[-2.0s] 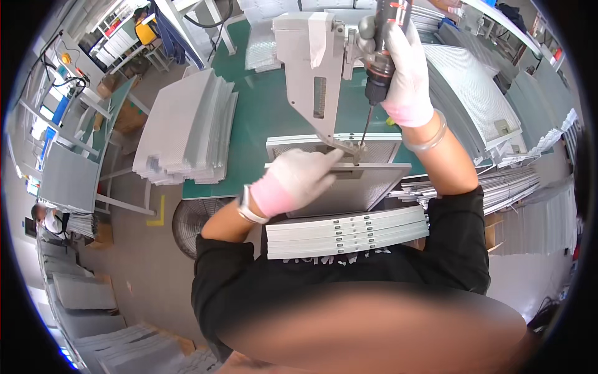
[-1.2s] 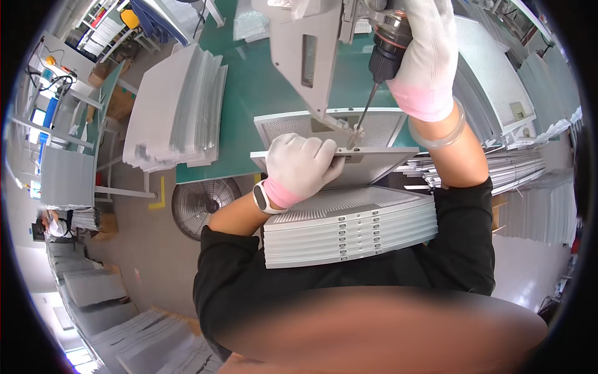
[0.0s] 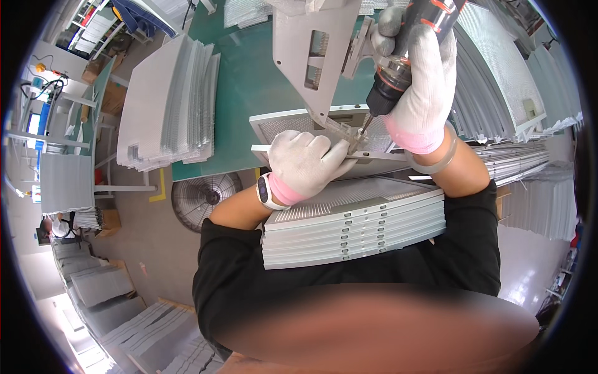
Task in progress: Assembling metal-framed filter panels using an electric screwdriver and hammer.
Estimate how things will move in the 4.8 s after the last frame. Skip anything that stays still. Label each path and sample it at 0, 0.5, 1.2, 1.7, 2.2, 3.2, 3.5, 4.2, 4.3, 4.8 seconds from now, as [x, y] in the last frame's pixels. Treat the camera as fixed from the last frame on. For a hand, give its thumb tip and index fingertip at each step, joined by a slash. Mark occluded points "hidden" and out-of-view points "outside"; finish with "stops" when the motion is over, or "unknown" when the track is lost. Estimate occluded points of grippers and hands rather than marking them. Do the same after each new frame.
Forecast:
orange and grey electric screwdriver with screw feeder: [396, 71] [389, 79] [378, 51] outside hidden hidden hidden hidden hidden outside
single metal-framed mesh filter panel: [355, 165] [357, 169] [358, 168] [331, 148] hidden hidden hidden hidden hidden hidden
stack of metal-framed filter panels: [353, 227] [353, 227] [353, 227] [353, 227] [336, 146] [271, 95] [311, 82] [342, 59] [352, 57] [342, 49]
left hand: [348, 157]/[334, 154] [348, 162]/[334, 157] [346, 157]/[337, 146] [240, 214]/[216, 133] [289, 188]/[285, 150] [264, 25]/[256, 26] [312, 6]/outside [267, 4]/outside [266, 24]/outside [342, 79]/[386, 32]
right hand: [428, 31]/[402, 14] [415, 38]/[395, 19] outside [512, 92]/[512, 20] [381, 183]/[380, 147] [296, 186]/[312, 119] [283, 177]/[306, 139] [335, 127]/[372, 86] [342, 124]/[380, 84] [352, 99]/[399, 56]

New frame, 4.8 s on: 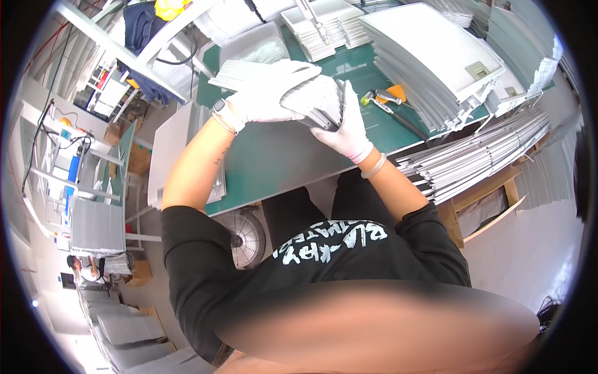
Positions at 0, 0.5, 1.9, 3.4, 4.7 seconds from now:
stack of metal-framed filter panels: [290, 93] [291, 84] [264, 104] [253, 95] [251, 98]
hammer with yellow tip and black handle: [394, 116] [394, 116] [394, 116] [379, 76] [361, 59]
left hand: [298, 115]/[318, 69] [317, 100]/[326, 51] [280, 119]/[287, 70] [292, 110]/[297, 68] [291, 107]/[295, 70]
right hand: [317, 129]/[341, 83] [320, 114]/[342, 80] [302, 134]/[325, 94] [413, 115]/[400, 86] [412, 100]/[387, 66]

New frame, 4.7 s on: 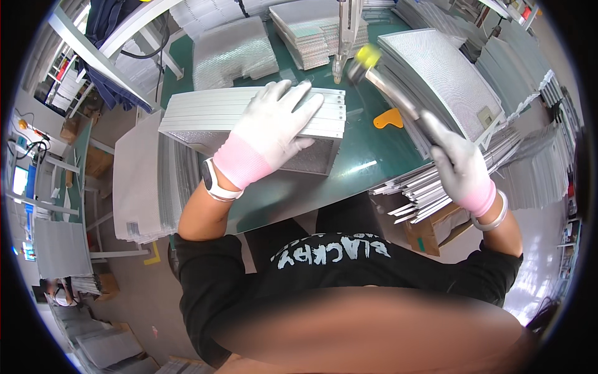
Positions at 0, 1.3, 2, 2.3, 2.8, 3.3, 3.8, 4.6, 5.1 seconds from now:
stack of metal-framed filter panels: [257, 123] [257, 122] [258, 122] [258, 121] [257, 125] [255, 136] [253, 184] [259, 201] [258, 200]
hammer with yellow tip and black handle: [404, 101] [473, 91] [412, 122] [412, 115] [404, 107] [371, 117] [379, 152] stops
left hand: [303, 137]/[319, 94] [307, 128]/[320, 88] [308, 126]/[321, 84] [307, 127]/[320, 86] [304, 130]/[318, 88] [296, 159]/[311, 115] [287, 228]/[298, 208] [294, 252]/[299, 242] [292, 251]/[298, 240]
right hand: [442, 154]/[430, 117] [452, 167]/[457, 126] [438, 176]/[428, 142] [434, 174]/[426, 139] [430, 159]/[420, 123] [390, 148]/[382, 123] [325, 194]/[305, 173] [325, 217]/[309, 199] [343, 239]/[311, 201]

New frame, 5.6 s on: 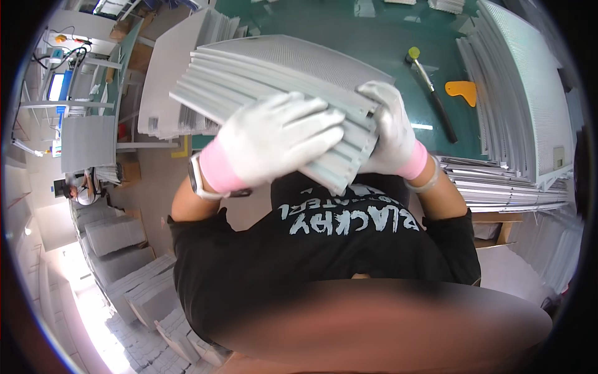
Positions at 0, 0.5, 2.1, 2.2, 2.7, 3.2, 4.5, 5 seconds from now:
stack of metal-framed filter panels: [285, 98] [316, 35] [317, 104] [321, 111] [352, 126] [356, 123] [335, 147] [464, 133]
left hand: [308, 143]/[329, 127] [357, 49]/outside [313, 169]/[294, 148] [337, 178]/[340, 162] [352, 208]/[365, 196] [295, 149]/[296, 133] [293, 184]/[291, 153] [325, 131]/[359, 106]
right hand: [344, 159]/[360, 98] [372, 75]/[421, 18] [370, 127]/[367, 111] [351, 175]/[347, 153] [398, 178]/[390, 158] [398, 171]/[403, 141] [374, 197]/[396, 159] [417, 298]/[461, 229]

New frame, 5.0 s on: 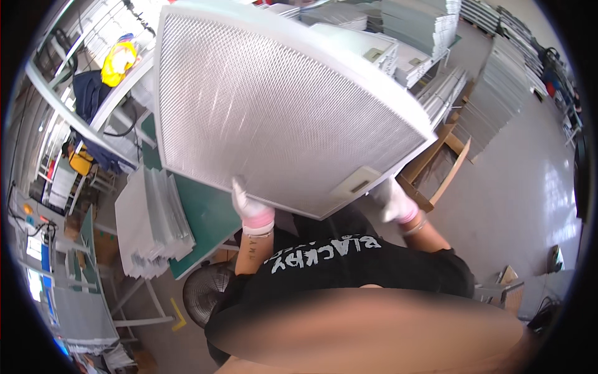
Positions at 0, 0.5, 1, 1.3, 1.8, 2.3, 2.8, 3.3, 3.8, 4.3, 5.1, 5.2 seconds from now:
stack of metal-framed filter panels: [280, 112] [451, 66] [450, 51] [425, 39] [394, 34] [391, 37] [391, 37] hidden hidden hidden [388, 33] [388, 33]
small hand screwdriver: hidden hidden hidden hidden hidden hidden hidden [371, 231] hidden hidden [367, 167] [327, 132]
left hand: [230, 180]/[241, 158] [384, 113]/[364, 78] [289, 156]/[269, 134] [294, 167]/[277, 146] [294, 170]/[281, 149] unknown
right hand: [389, 212]/[365, 155] [475, 148]/[470, 131] [472, 89]/[469, 87] [448, 60]/[445, 62] [412, 39]/[410, 44] [415, 47]/[412, 52] [423, 48]/[436, 62] [393, 233]/[394, 231] [358, 245]/[360, 244] [345, 242]/[346, 242] [360, 171]/[358, 154] [329, 138]/[324, 121]

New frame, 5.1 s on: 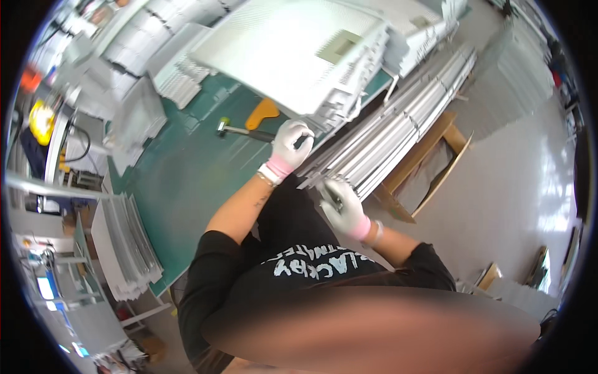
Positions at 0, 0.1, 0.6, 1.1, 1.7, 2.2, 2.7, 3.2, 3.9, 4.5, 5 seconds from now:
stack of metal-framed filter panels: [294, 47] [294, 47] [294, 47] [300, 35] [304, 33] [254, 181] [247, 242] [209, 272] [216, 266] [216, 273] [211, 280]
small hand screwdriver: [335, 198] [282, 154] [228, 106] [228, 106] [228, 106] hidden hidden hidden hidden hidden hidden
left hand: [310, 139]/[307, 135] [282, 137]/[280, 132] [214, 146]/[212, 135] [217, 41]/[229, 39] [212, 48]/[228, 45] [213, 255]/[194, 220] [232, 304]/[215, 283] [186, 319]/[169, 292] [195, 313]/[172, 303] [192, 310]/[174, 301] [186, 323]/[170, 303]
right hand: [325, 202]/[323, 182] [284, 165]/[274, 144] [262, 154]/[244, 143] [362, 54]/[371, 46] [389, 46]/[394, 30] [336, 212]/[324, 177] [299, 226]/[282, 216] [245, 215]/[236, 180] [268, 205]/[247, 185] [260, 228]/[241, 199] [250, 213]/[237, 191]

